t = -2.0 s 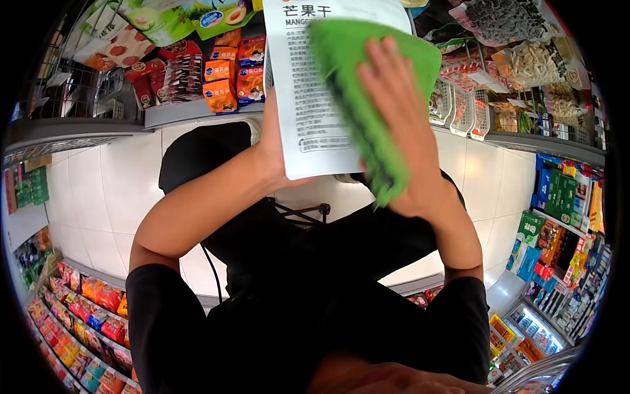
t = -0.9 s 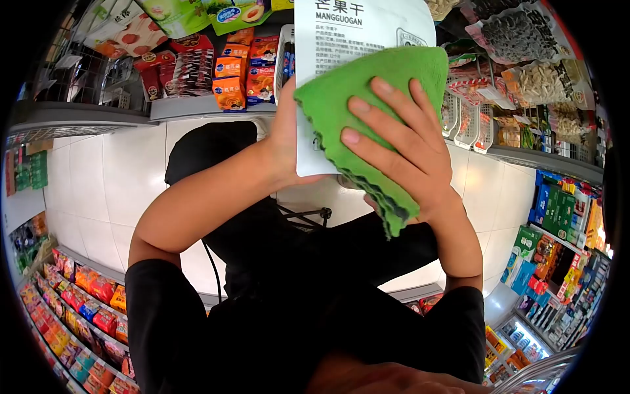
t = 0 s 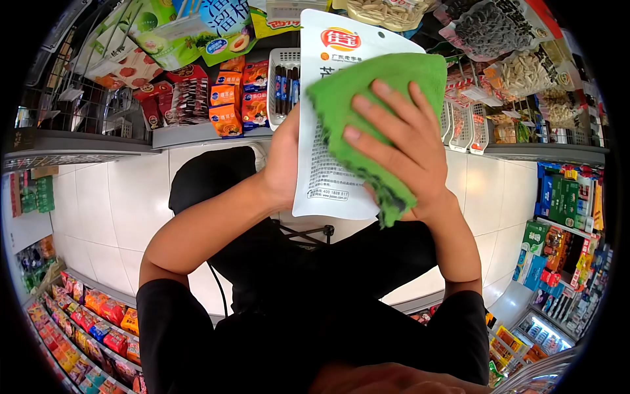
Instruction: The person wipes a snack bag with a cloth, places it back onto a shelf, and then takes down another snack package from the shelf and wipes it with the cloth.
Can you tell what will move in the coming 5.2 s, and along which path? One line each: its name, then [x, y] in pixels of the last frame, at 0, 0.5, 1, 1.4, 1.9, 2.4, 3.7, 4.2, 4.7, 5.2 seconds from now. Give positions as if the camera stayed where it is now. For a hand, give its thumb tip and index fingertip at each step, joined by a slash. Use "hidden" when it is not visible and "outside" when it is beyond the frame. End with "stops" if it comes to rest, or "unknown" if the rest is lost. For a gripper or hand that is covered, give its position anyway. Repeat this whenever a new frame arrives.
green cleaning cloth: [379, 123] [382, 121] [370, 135] [392, 117] [397, 119] [379, 121] hidden hidden hidden hidden
white dried mango pouch: [359, 116] [355, 122] [357, 137] [361, 148] [364, 153] [352, 139] hidden hidden hidden hidden
left hand: [299, 97]/[362, 95] [293, 87]/[364, 84] [320, 101]/[374, 113] [316, 107]/[381, 122] [336, 119]/[389, 133] [307, 94]/[364, 100] unknown
right hand: [366, 180]/[346, 129] [374, 179]/[350, 128] [362, 186]/[332, 142] [363, 178]/[342, 124] [370, 189]/[353, 124] [367, 192]/[343, 129] unknown

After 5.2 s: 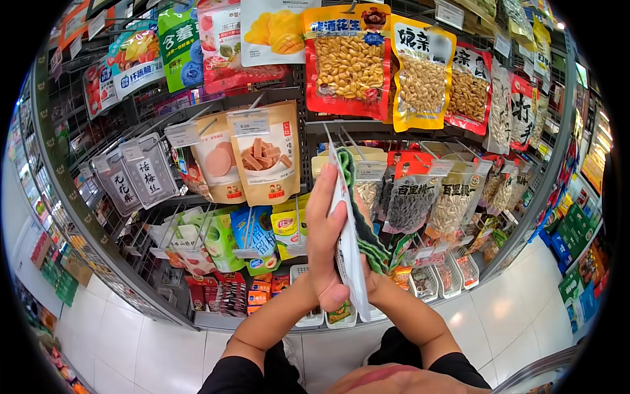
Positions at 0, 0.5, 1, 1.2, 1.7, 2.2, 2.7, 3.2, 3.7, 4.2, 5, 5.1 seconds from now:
green cleaning cloth: [362, 219] [347, 221] [423, 209] [431, 202] [406, 200] [367, 219] [388, 199] [411, 194] [432, 194] [432, 197] [425, 196] [424, 197]
white dried mango pouch: [348, 225] [324, 205] [378, 180] [376, 186] [347, 199] [297, 196] [272, 178] [273, 178] [273, 184] [273, 178] [268, 182] [269, 183]
left hand: [342, 289]/[342, 203] [336, 264]/[319, 198] [359, 222]/[353, 169] [359, 221]/[325, 156] [327, 202]/[317, 173] [274, 178]/[280, 166] [250, 165]/[249, 154] [242, 156]/[247, 150] [240, 154]/[250, 147] stops
right hand: [357, 259]/[347, 191] [342, 273]/[337, 197] [405, 196]/[375, 178] [415, 190]/[387, 174] [383, 197]/[370, 184] [375, 197]/[361, 193] [414, 182]/[401, 176] [451, 188]/[441, 165] [470, 183]/[463, 164] [468, 184]/[458, 164] [463, 180]/[451, 166] [461, 181]/[451, 167]

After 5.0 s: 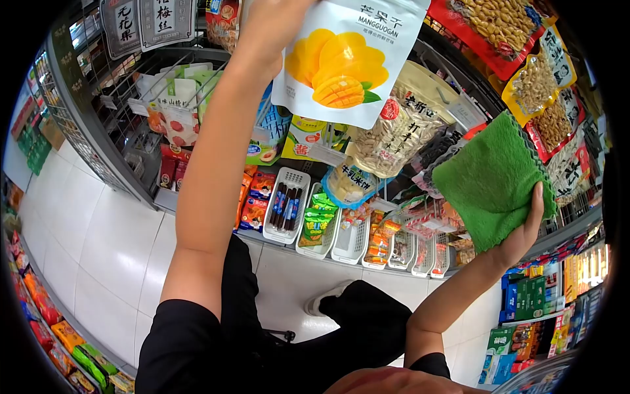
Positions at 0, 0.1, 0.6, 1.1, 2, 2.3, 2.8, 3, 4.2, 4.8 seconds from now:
green cleaning cloth: [494, 179] [493, 179] [486, 182] [518, 201] [526, 214] [522, 208] [492, 176] [506, 195] [412, 239] [408, 243]
white dried mango pouch: [346, 49] [348, 51] [351, 38] stops
left hand: outside outside [333, 2]/[329, 10] unknown
right hand: [538, 194]/[531, 172] [538, 193]/[530, 173] [527, 185]/[515, 167] [548, 208]/[542, 188] [552, 224]/[548, 205] [547, 215]/[543, 197] [516, 181]/[510, 167] [530, 209]/[514, 178] [429, 222]/[417, 215] [425, 227]/[416, 221]

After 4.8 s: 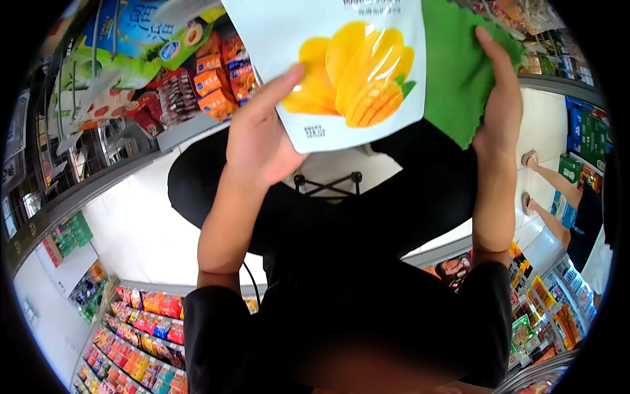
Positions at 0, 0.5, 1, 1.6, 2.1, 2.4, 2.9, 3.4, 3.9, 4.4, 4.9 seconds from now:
green cleaning cloth: [461, 69] [463, 63] [456, 70] [352, 102] [346, 103] [365, 90] [347, 113] [353, 103] [367, 94] [380, 85] [394, 69]
white dried mango pouch: [337, 54] [340, 58] [337, 77] [334, 98] [343, 106] [351, 117] [355, 113] [360, 118] [347, 113] [330, 109] [338, 112]
left hand: [279, 70]/[322, 49] [253, 77]/[325, 49] [269, 77]/[345, 58] [272, 87]/[330, 62] [288, 93]/[344, 76] [307, 101]/[356, 86] [290, 107]/[342, 86] [295, 107]/[351, 89] [279, 97]/[334, 72] [262, 93]/[314, 62] [270, 90]/[320, 63]
right hand: [486, 43]/[463, 28] [474, 39]/[451, 30] [479, 50]/[463, 41] [365, 172]/[328, 116] [348, 161]/[308, 95] [349, 146]/[321, 61] [336, 176]/[301, 104] [336, 174]/[296, 104] [353, 157]/[320, 76] [353, 143]/[330, 66] [364, 137]/[354, 53]

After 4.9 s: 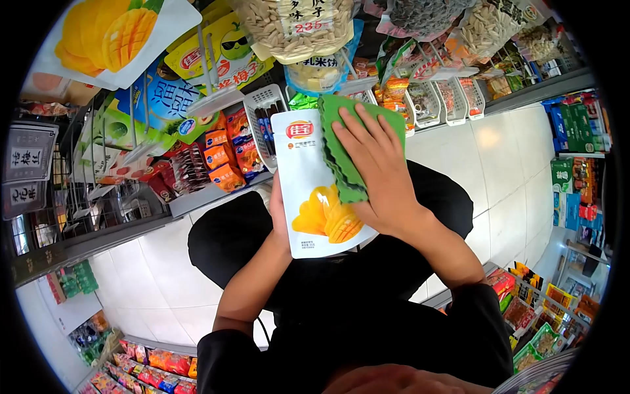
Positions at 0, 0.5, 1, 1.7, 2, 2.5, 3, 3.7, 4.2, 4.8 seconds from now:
green cleaning cloth: [361, 143] [339, 163] [318, 192] [325, 175] [326, 170] [334, 166] [331, 174] [352, 152] [345, 161] [312, 222]
white dried mango pouch: [325, 182] [328, 184] [320, 176] [317, 180] [319, 182] [305, 175] [313, 178] [330, 193] [339, 197] [303, 165]
left hand: [273, 168]/[309, 144] [284, 165]/[318, 142] [274, 170]/[316, 147] [268, 166]/[308, 146] [270, 170]/[307, 148] [260, 170]/[297, 145] [265, 168]/[301, 145] [277, 174]/[325, 156] [298, 174]/[344, 167] [255, 165]/[299, 141]
right hand: [346, 199]/[330, 137] [336, 215]/[308, 162] [328, 243]/[285, 210] [328, 234]/[291, 191] [333, 220]/[296, 170] [338, 221]/[304, 163] [342, 221]/[299, 178] [351, 200]/[318, 145] [342, 213]/[307, 166] [338, 265]/[286, 248]

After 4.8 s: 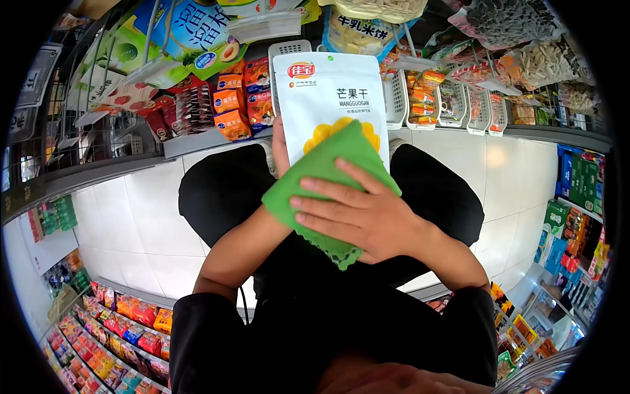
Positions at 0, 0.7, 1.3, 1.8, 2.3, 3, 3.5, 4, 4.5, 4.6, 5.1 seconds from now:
green cleaning cloth: [333, 192] [352, 161] [365, 151] [363, 159] [356, 150] [454, 155] [458, 147] [469, 131] [361, 165] [367, 155] [361, 158]
white dried mango pouch: [330, 128] [359, 147] [342, 140] [318, 127] [331, 141] [376, 126] [375, 123] [351, 111] [336, 110] stops
left hand: [278, 114]/[331, 102] [303, 127]/[348, 118] [291, 119]/[343, 104] [282, 116]/[330, 102] [308, 126]/[344, 112] [299, 94]/[330, 94] [322, 128]/[367, 125] [294, 121]/[351, 107] [298, 120]/[342, 108] [299, 121]/[343, 109] [304, 119]/[345, 112]
right hand: [347, 244]/[300, 216] [348, 209]/[323, 153] [351, 205]/[335, 140] [349, 201]/[338, 142] [343, 198]/[339, 136] [429, 139]/[420, 125] [439, 123]/[425, 112] [503, 140]/[482, 111] [345, 209]/[335, 151] [346, 200]/[339, 140] [337, 207]/[331, 147]

